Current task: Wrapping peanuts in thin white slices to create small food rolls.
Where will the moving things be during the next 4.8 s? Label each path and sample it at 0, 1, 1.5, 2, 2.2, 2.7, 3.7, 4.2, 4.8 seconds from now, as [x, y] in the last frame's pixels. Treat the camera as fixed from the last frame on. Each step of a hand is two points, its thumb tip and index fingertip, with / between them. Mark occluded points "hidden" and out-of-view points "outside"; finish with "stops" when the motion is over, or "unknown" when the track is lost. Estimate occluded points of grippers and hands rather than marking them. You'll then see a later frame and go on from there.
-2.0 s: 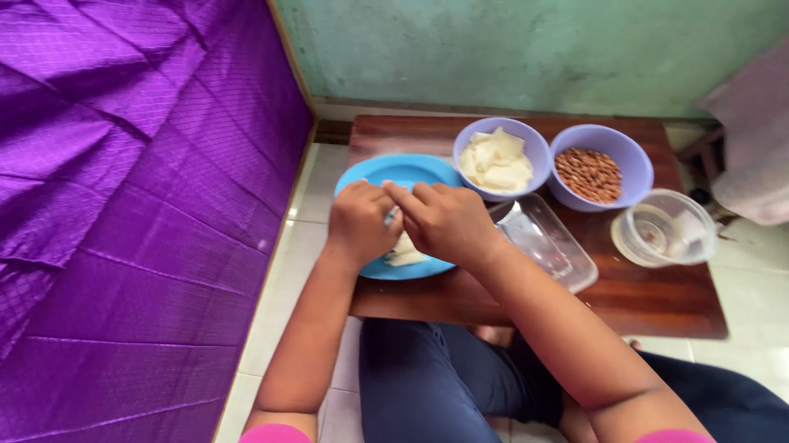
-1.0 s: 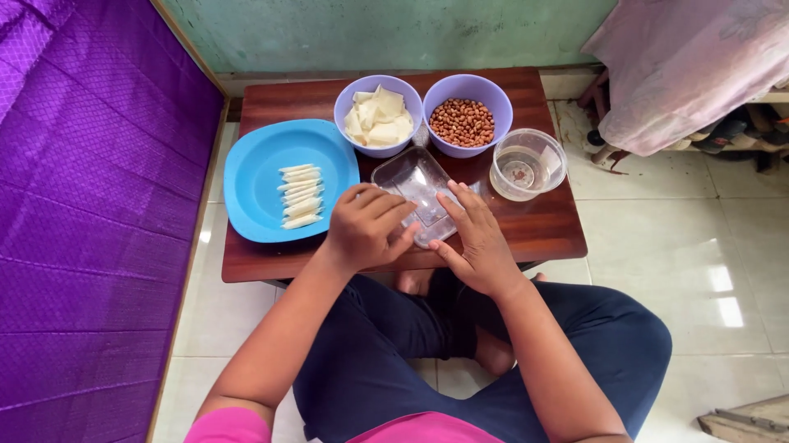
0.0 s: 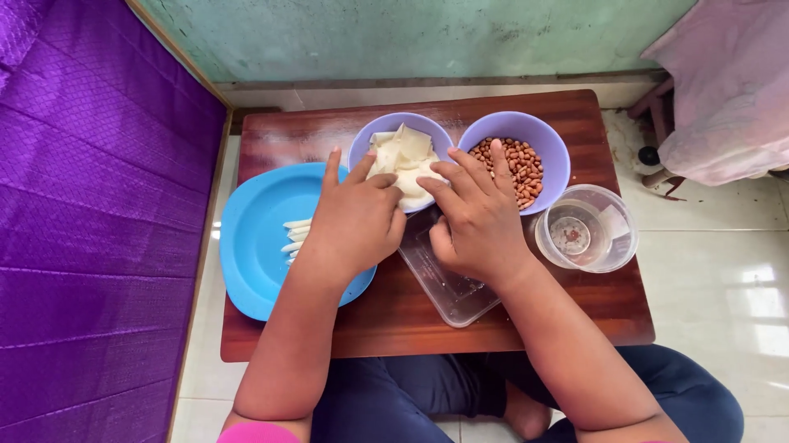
thin white wrapper slice: [411, 187] [430, 205] [464, 225] [499, 281] [508, 291] [505, 289] [499, 286] [488, 271] [489, 279]
left hand: [393, 207]/[395, 198] [434, 221]/[432, 193] [459, 214]/[465, 217] [492, 286]/[498, 277] [513, 296]/[512, 285] [528, 293]/[521, 279] [483, 270]/[483, 270] stops
right hand: [445, 217]/[419, 178] [442, 203]/[470, 154] [478, 200]/[496, 170] [470, 288]/[482, 251] [477, 294]/[487, 270] [507, 286]/[498, 285] [503, 282]/[493, 271] [506, 290]/[485, 279] [486, 279]/[488, 253]

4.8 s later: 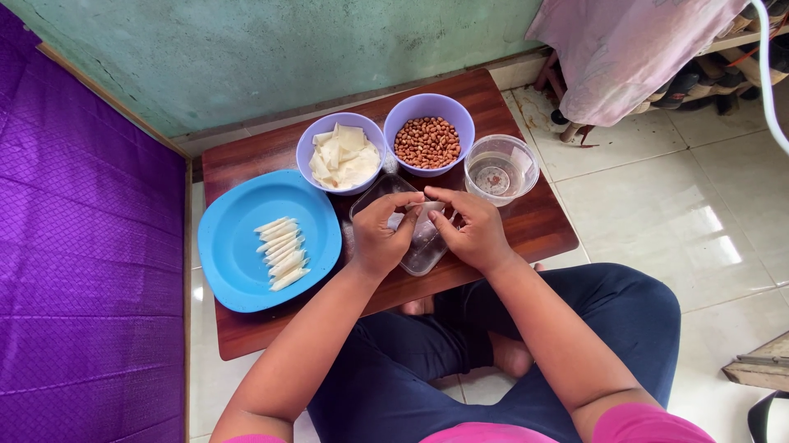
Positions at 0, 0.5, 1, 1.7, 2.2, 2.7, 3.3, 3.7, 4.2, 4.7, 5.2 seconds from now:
left hand: [422, 205]/[424, 200] [430, 210]/[427, 205] [425, 212]/[428, 187] [438, 220]/[439, 181] [437, 218]/[434, 217] [424, 206]/[424, 212] [413, 209]/[411, 194] [420, 250]/[409, 207] stops
right hand: [431, 213]/[426, 190] [438, 205]/[430, 205] [432, 221]/[429, 219] [442, 216]/[435, 215] [445, 215]/[440, 206] [436, 218]/[440, 198] [425, 223]/[427, 212] [426, 240]/[425, 191] [422, 250]/[426, 191] [423, 249]/[429, 189] [425, 246]/[425, 196]

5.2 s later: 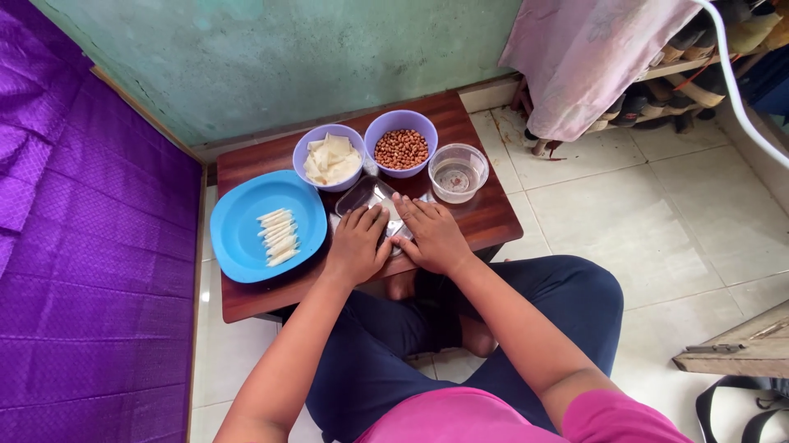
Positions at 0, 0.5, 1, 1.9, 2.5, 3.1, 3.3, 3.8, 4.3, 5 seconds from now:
thin white wrapper slice: [391, 213] [394, 217] [388, 203] [389, 220] [375, 228] [382, 228] [388, 227] stops
left hand: [391, 240]/[387, 211] [395, 239]/[388, 211] [393, 236]/[385, 205] [387, 239]/[384, 214] [373, 233]/[380, 226] [378, 226]/[384, 221] [384, 229]/[386, 225] stops
right hand: [392, 239]/[393, 198] [397, 235]/[396, 211] [397, 229]/[389, 199] [397, 239]/[390, 221] [392, 251]/[383, 230] [391, 240]/[389, 214] [391, 243]/[388, 214] [394, 233]/[392, 228] stops

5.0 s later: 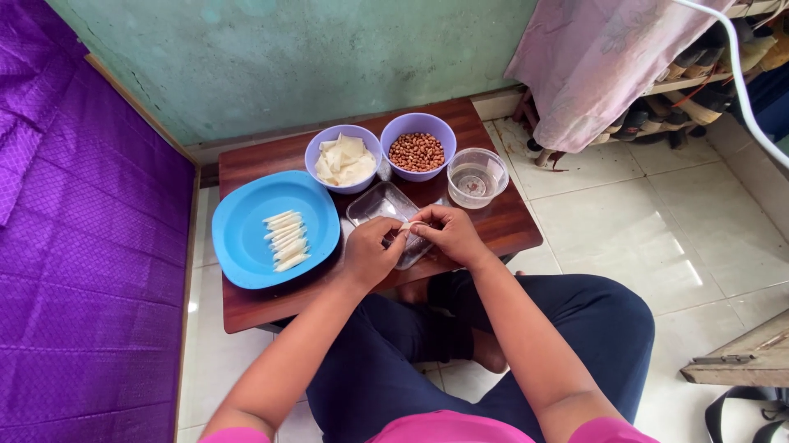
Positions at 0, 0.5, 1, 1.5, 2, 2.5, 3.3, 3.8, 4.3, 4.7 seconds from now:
thin white wrapper slice: [411, 226] [426, 221] [415, 226] [404, 225] stops
left hand: [406, 235]/[405, 232] [406, 215]/[410, 212] [404, 206]/[408, 201] [401, 210]/[409, 195] [404, 188]/[415, 187] [405, 154]/[406, 155] [419, 152]/[416, 158] stops
right hand: [414, 231]/[412, 225] [417, 221]/[416, 215] [421, 219]/[413, 215] [417, 220]/[411, 217] [429, 166]/[426, 141] [435, 144]/[439, 146] [429, 146]/[431, 149] [429, 148]/[428, 150] [426, 147]/[421, 146] [426, 150]/[417, 142]

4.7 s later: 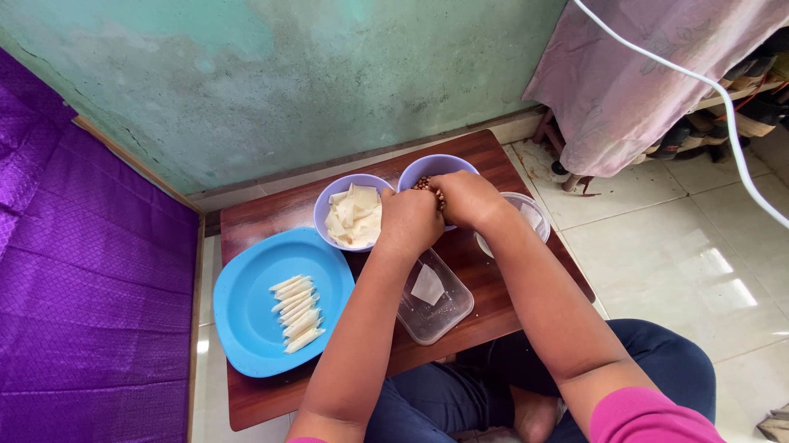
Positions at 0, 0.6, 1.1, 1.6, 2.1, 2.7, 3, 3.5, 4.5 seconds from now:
left hand: [435, 212]/[430, 218] [434, 215]/[430, 221] [438, 215]/[431, 217] [465, 216]/[458, 231] [469, 256]/[460, 251] [450, 278]/[449, 272] [446, 276]/[448, 276] [432, 270]/[431, 268] [432, 282]/[435, 277]
right hand: [441, 206]/[429, 196] [443, 206]/[430, 197] [449, 205]/[438, 191] [469, 215]/[462, 203] [477, 255]/[478, 258] [457, 279]/[452, 282] [458, 279]/[454, 283] [461, 272]/[460, 275] [451, 275]/[448, 278]

